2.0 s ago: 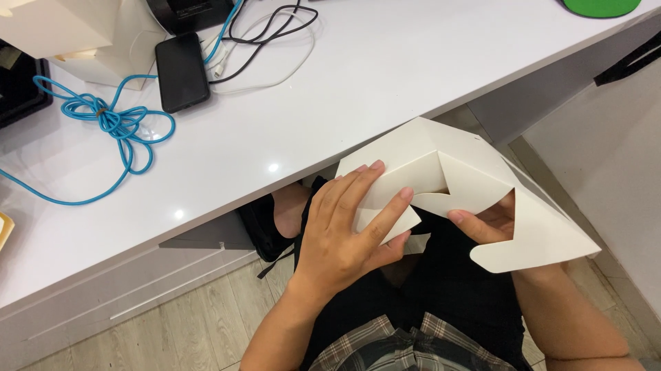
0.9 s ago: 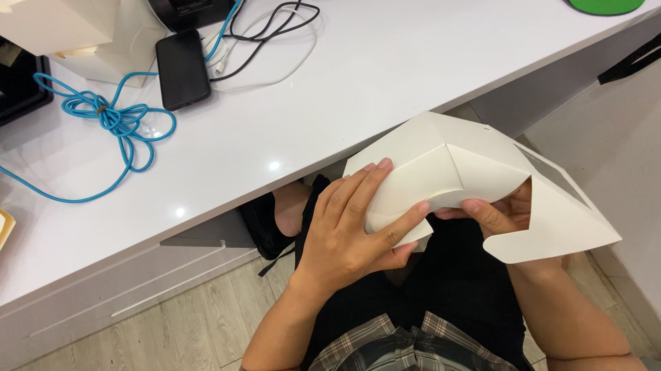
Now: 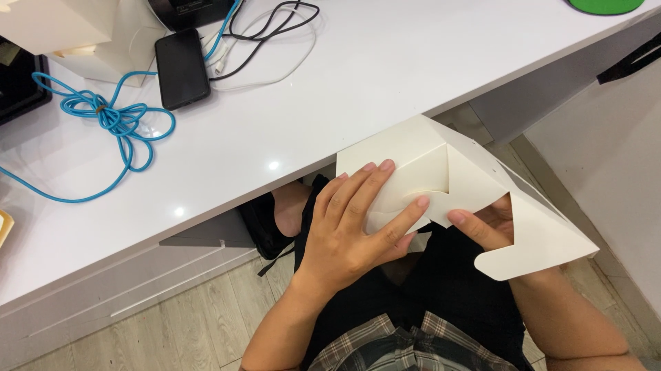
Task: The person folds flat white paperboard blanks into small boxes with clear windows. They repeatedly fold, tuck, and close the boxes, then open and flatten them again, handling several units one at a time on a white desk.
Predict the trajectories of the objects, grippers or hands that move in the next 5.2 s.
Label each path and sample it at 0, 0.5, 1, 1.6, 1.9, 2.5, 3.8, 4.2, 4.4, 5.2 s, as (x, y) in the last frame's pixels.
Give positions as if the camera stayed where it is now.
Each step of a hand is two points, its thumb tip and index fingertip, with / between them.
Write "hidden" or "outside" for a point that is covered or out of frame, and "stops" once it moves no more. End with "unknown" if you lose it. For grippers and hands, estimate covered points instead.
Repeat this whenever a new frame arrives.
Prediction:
white paperboard window box: (460, 189) (465, 195) (477, 210) (462, 205) (452, 203) (453, 208) (387, 163) (384, 171) (382, 178) (396, 252)
left hand: (416, 221)/(423, 198) (400, 203)/(395, 183) (406, 214)/(405, 190) (396, 205)/(401, 190) (394, 204)/(398, 186) (402, 210)/(402, 189) (311, 180)/(288, 135) (306, 181)/(291, 136) (313, 185)/(304, 142) (327, 242)/(327, 200)
right hand: (454, 214)/(456, 173) (453, 219)/(467, 171) (473, 226)/(465, 180) (449, 219)/(447, 182) (431, 220)/(426, 202) (441, 228)/(440, 200) (460, 241)/(445, 240) (478, 199)/(492, 168) (465, 208)/(491, 138) (417, 208)/(391, 178)

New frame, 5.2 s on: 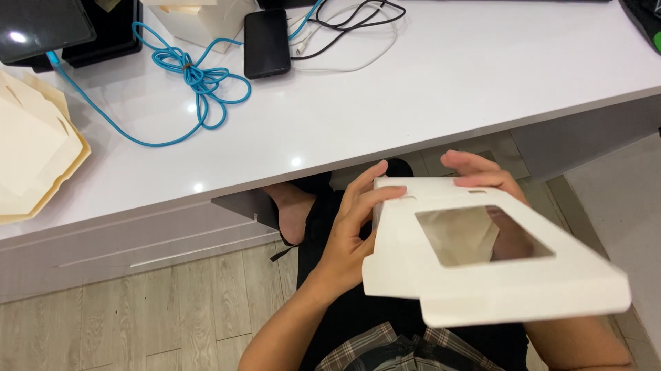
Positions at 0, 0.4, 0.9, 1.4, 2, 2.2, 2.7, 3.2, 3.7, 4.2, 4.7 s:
white paperboard window box: (460, 247) (464, 219) (509, 203) (567, 163) (508, 145) (492, 140) (472, 161) (463, 160) (460, 169) (470, 153) (502, 149)
left hand: (396, 224)/(400, 185) (405, 213)/(409, 207) (460, 192)/(457, 168) (543, 281)/(541, 229) (477, 217)/(484, 186) (455, 210)/(461, 176) (472, 232)/(469, 210) (471, 220)/(462, 210) (467, 221)/(468, 207) (447, 215)/(474, 210) (444, 204)/(494, 203)
right hand: (489, 209)/(459, 180) (513, 214)/(472, 188) (543, 204)/(507, 189) (604, 188)/(569, 174) (535, 221)/(543, 178) (504, 232)/(533, 187) (479, 240)/(510, 200) (502, 221)/(515, 213) (510, 213)/(522, 209) (514, 217)/(523, 207) (507, 219)/(509, 208)

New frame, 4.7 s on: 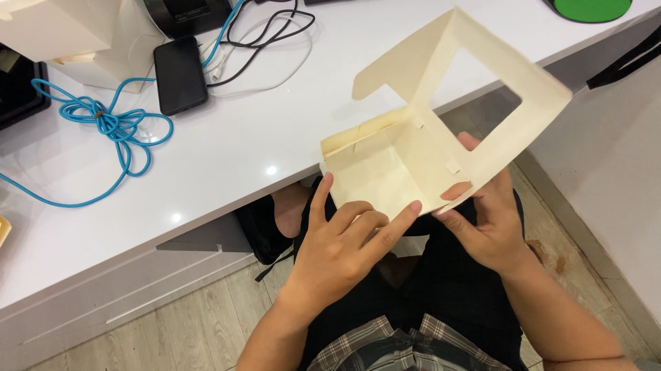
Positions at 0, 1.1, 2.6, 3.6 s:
white paperboard window box: (418, 144) (437, 149) (392, 171) (412, 182)
left hand: (373, 210)/(413, 203) (365, 214)/(362, 218) (408, 235)/(398, 224) (290, 189)/(300, 155)
right hand: (441, 209)/(440, 198) (479, 221)/(486, 219) (403, 223)/(417, 216) (430, 238)/(465, 180)

